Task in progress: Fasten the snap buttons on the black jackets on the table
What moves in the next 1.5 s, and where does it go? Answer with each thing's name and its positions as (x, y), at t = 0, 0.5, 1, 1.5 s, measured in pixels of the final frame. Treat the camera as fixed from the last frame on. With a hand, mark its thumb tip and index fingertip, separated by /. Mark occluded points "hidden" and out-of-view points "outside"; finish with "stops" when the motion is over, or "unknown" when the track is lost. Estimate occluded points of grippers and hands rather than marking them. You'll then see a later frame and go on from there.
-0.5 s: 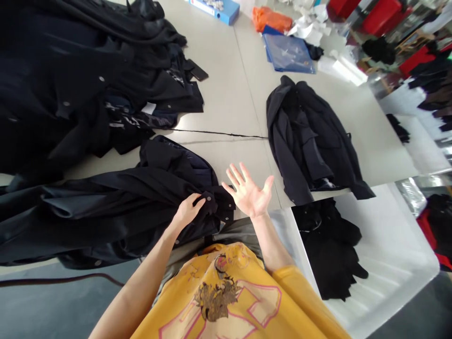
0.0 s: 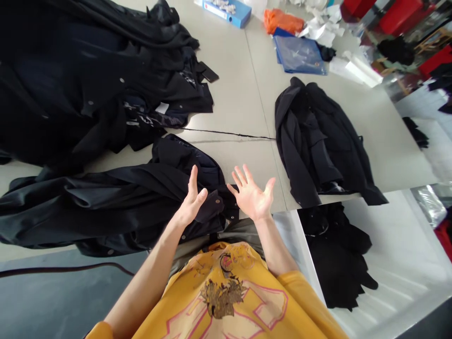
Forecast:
left hand: (204, 190)/(195, 167) (226, 199)/(226, 180) (247, 227)/(256, 210) (175, 193)/(182, 188)
right hand: (275, 176)/(244, 163) (269, 177)/(251, 167) (263, 182)/(256, 179) (259, 181)/(261, 172)

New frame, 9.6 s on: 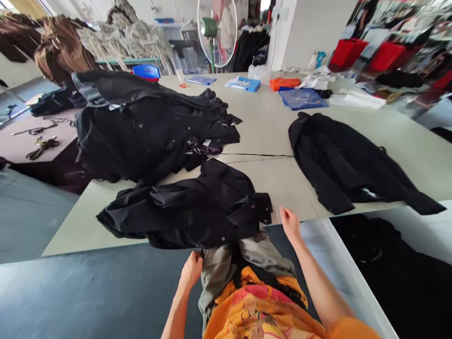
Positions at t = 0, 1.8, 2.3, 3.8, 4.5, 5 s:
black jacket with snap buttons: (189, 209) (209, 198) (211, 198) (207, 194) (197, 199) (198, 197)
right hand: (281, 209)/(283, 218) (268, 221)/(259, 219) (284, 193)/(281, 186) (279, 164)/(277, 168) (271, 174)/(268, 173) (270, 174)/(270, 175)

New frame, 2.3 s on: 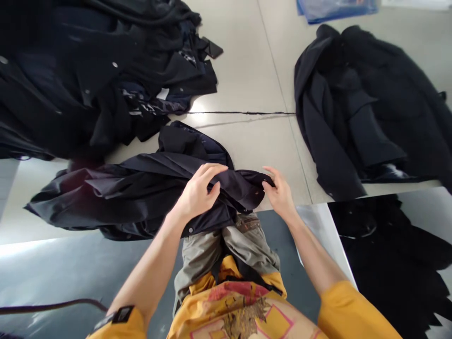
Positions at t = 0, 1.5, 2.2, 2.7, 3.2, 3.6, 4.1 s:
black jacket with snap buttons: (148, 191) (129, 192) (143, 186) (144, 184) stops
right hand: (264, 181)/(262, 169) (253, 136)/(252, 142) (254, 145)/(250, 143) (253, 145)/(253, 146) (253, 148)/(251, 147) (257, 146)/(250, 144) (255, 125)/(256, 118)

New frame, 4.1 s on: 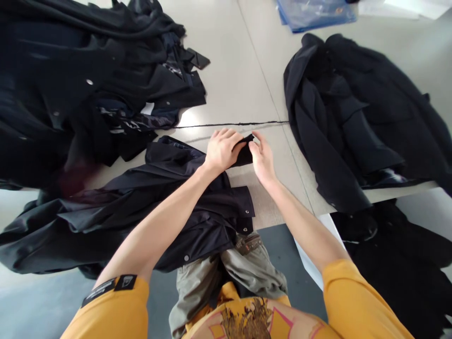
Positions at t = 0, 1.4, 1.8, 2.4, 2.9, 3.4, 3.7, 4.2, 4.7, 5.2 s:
left hand: (245, 142)/(242, 144) (246, 162)/(245, 159) (245, 161)/(245, 159) (243, 157)/(243, 154) (240, 157)/(244, 155) (240, 160)/(244, 159) (244, 163)/(247, 160) (229, 158)/(227, 152) (223, 134)/(223, 138) (229, 159)/(238, 151)

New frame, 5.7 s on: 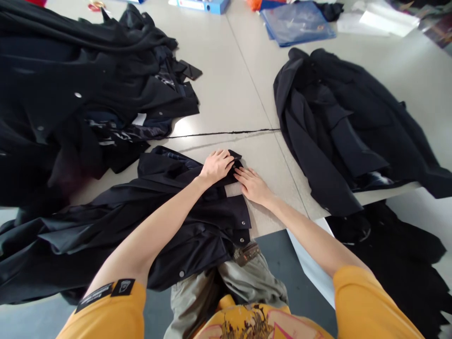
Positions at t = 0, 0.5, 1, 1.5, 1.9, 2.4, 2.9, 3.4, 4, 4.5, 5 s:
left hand: (233, 162)/(234, 160) (227, 168)/(235, 164) (228, 175)/(236, 167) (231, 179)/(237, 167) (233, 183)/(237, 170) (234, 183)/(236, 169) (232, 183)/(234, 169) (233, 179)/(235, 168) (232, 176)/(235, 169) (231, 180)/(236, 168) (232, 182)/(236, 170)

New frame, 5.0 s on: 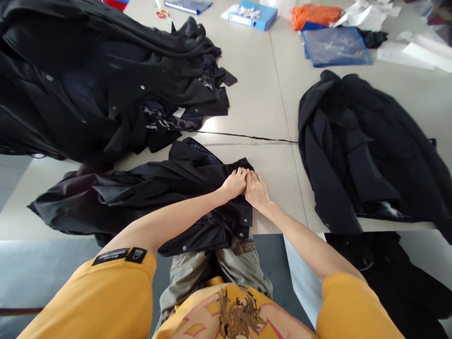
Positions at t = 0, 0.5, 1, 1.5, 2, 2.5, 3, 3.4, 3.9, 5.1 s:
black jacket with snap buttons: (150, 197) (151, 196) (149, 198) (148, 199) (150, 195) (151, 193) (130, 210) (134, 210) (135, 207) (137, 205)
left hand: (244, 180)/(250, 171) (245, 178)/(249, 172) (244, 181)/(249, 172) (244, 180)/(249, 174) (245, 170)/(245, 169) (238, 174)/(242, 171) (217, 184)/(222, 183) (207, 212)/(216, 213) (246, 222)/(246, 218) (241, 191)/(242, 190)
right hand: (247, 184)/(246, 171) (248, 184)/(247, 171) (248, 185)/(245, 173) (248, 186)/(245, 172) (260, 177)/(258, 169) (242, 174)/(239, 175) (223, 187)/(223, 191) (270, 156)/(267, 149) (248, 244)/(245, 233) (248, 223)/(245, 219)

